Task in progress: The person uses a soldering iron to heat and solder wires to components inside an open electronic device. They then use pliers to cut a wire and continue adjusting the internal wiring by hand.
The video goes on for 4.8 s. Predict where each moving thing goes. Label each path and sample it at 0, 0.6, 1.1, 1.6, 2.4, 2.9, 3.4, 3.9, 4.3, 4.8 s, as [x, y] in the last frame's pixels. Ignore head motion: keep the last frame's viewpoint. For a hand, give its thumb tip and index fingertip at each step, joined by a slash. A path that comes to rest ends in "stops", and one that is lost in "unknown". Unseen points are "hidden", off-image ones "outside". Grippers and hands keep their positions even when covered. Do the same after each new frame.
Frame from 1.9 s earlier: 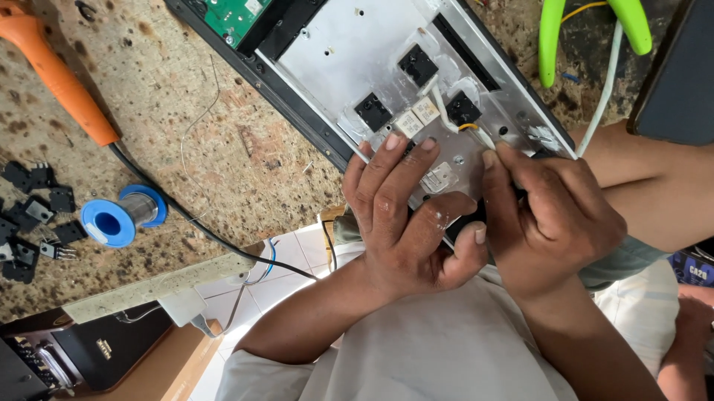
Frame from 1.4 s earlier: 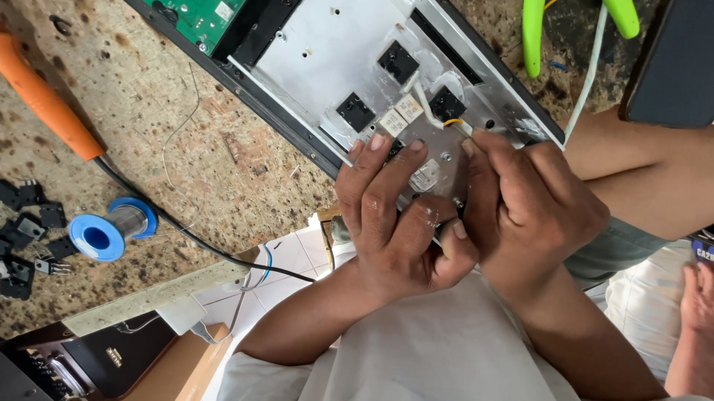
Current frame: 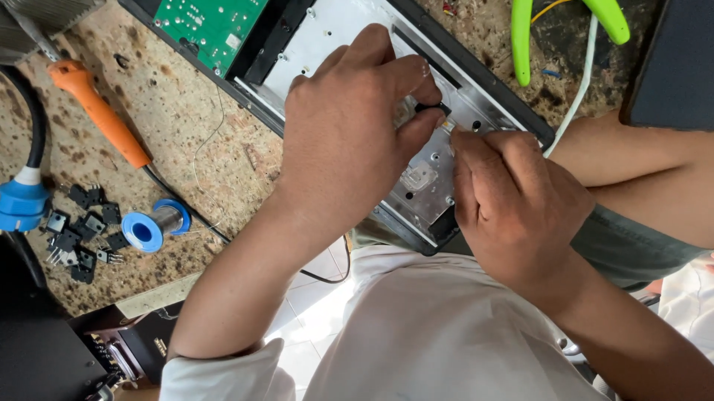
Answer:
white cable: [583, 89] [582, 89] [590, 80] [614, 103] [634, 70] [642, 42] [633, 43] [636, 46] [639, 54] [638, 56]
left hand: [431, 119]/[424, 103] [429, 120]/[418, 110] [430, 118]/[417, 112] [422, 114]/[429, 101] [429, 87]/[446, 94] [392, 128]/[423, 97] [388, 147]/[407, 106] [390, 140]/[401, 113] [405, 145]/[433, 126] [413, 128]/[447, 127]
right hand: [468, 136]/[455, 135] [483, 128]/[482, 151] [473, 132]/[472, 129] [571, 202]/[571, 188] [538, 213]/[527, 194] [510, 192]/[491, 168] [504, 185]/[485, 169] [506, 186]/[486, 169] [504, 189]/[487, 169] [502, 191]/[489, 169]

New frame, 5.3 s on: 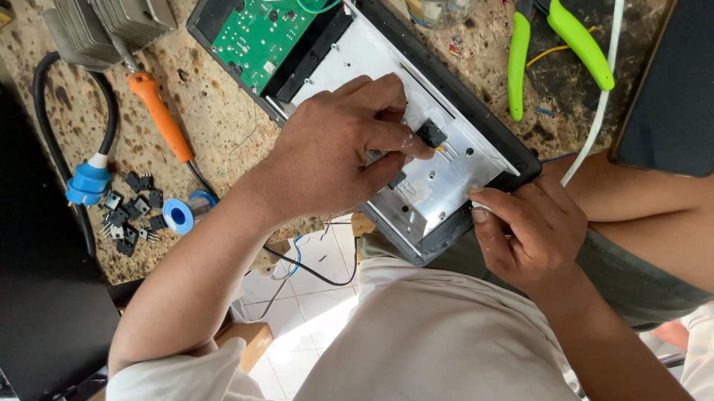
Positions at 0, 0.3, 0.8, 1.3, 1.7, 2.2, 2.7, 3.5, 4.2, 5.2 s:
white cable: [602, 105] [600, 108] [601, 110] [594, 112] [593, 117] [594, 116] [593, 120] [597, 110] [555, 90] [555, 124]
left hand: [403, 154]/[432, 157] [408, 161]/[431, 156] [408, 158]/[429, 159] [406, 155]/[427, 155] [407, 155]/[427, 157] [411, 154]/[434, 149] [412, 159]/[434, 156] [430, 157]/[424, 145] [423, 153]/[422, 143] [424, 155]/[426, 147]
right hand: [480, 210]/[474, 190] [480, 210]/[474, 190] [481, 210]/[475, 190] [477, 206]/[471, 189] [465, 193]/[454, 176] [470, 189]/[453, 175] [469, 187]/[455, 174] [472, 197]/[460, 181] [477, 202]/[454, 170] [562, 256]/[544, 225]

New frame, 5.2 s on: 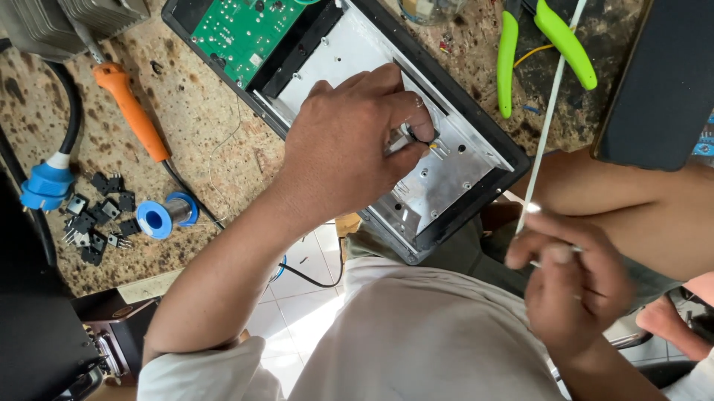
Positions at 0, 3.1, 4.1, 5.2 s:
white cable: [549, 117] outside outside outside
left hand: [421, 149]/[422, 141] [387, 259]/[381, 274] [373, 255]/[380, 268] [251, 208]/[280, 185]
right hand: [559, 247]/[538, 217] [602, 143]/[572, 124] [539, 138]/[529, 125] outside

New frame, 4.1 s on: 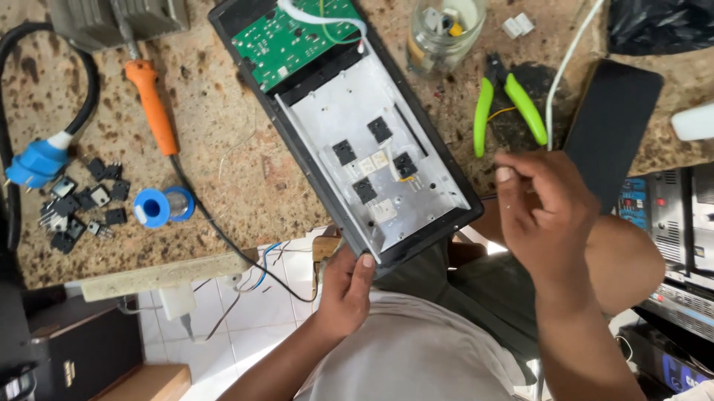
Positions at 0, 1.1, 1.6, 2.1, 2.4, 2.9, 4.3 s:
left hand: [363, 258]/[365, 275] [254, 206]/[279, 193] [278, 197]/[303, 187] [287, 194]/[310, 186] [285, 193]/[309, 188] [294, 195]/[315, 191] [296, 198]/[318, 192]
right hand: [506, 170]/[499, 159] outside outside outside outside outside outside

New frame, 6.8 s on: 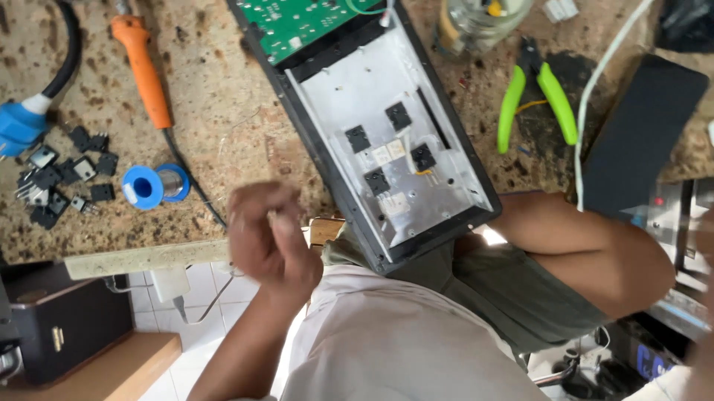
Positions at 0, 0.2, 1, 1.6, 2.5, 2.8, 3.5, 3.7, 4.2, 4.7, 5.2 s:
small resistor with thin leads: hidden [537, 278] [496, 293] [468, 304] [477, 306] [481, 317] [476, 316] [483, 329] [480, 343] [476, 349] [422, 279]
small beige resistor: hidden [560, 281] [515, 296] [486, 306] [481, 309] [485, 317] [484, 320] [484, 326] [478, 332] [475, 333] [490, 292]
left hand: [287, 224]/[297, 204] [419, 345]/[421, 305] [488, 363]/[496, 350] [470, 315]/[473, 297] [476, 315]/[476, 303] [480, 322]/[479, 318] [479, 327]/[480, 315] [479, 332]/[479, 329] [480, 345]/[481, 344] [470, 350]/[471, 348] [420, 292]/[408, 292]
right hand: [687, 217]/[688, 218] [575, 282]/[570, 277] [537, 330]/[522, 316] [516, 319]/[522, 293] [487, 317]/[505, 288] [489, 326]/[508, 297] [490, 326]/[489, 327] [488, 330]/[484, 333] [483, 339]/[483, 335] [485, 338]/[481, 334] [497, 303]/[496, 294]

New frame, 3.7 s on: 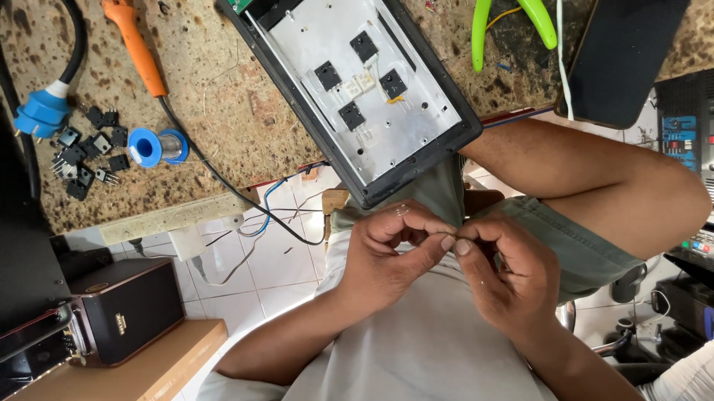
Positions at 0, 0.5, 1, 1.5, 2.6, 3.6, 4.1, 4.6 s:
small resistor with thin leads: [453, 234] [445, 243] [429, 235] [357, 157] [385, 71] hidden hidden hidden
small beige resistor: [460, 237] [455, 245] [451, 244] [463, 201] [523, 24] [517, 37] stops
left hand: [450, 238]/[449, 234] [446, 245]/[446, 242] [424, 238]/[424, 235] [357, 170]/[344, 170] [381, 78]/[384, 86] [363, 75]/[354, 83] [387, 74]/[371, 89] [388, 76]/[378, 89]
right hand: [463, 240]/[462, 245] [459, 250]/[461, 248] [460, 247]/[459, 246] [468, 209]/[471, 204] [518, 21]/[523, 37] [514, 35]/[522, 44] [509, 31]/[514, 44] [506, 37]/[515, 45]

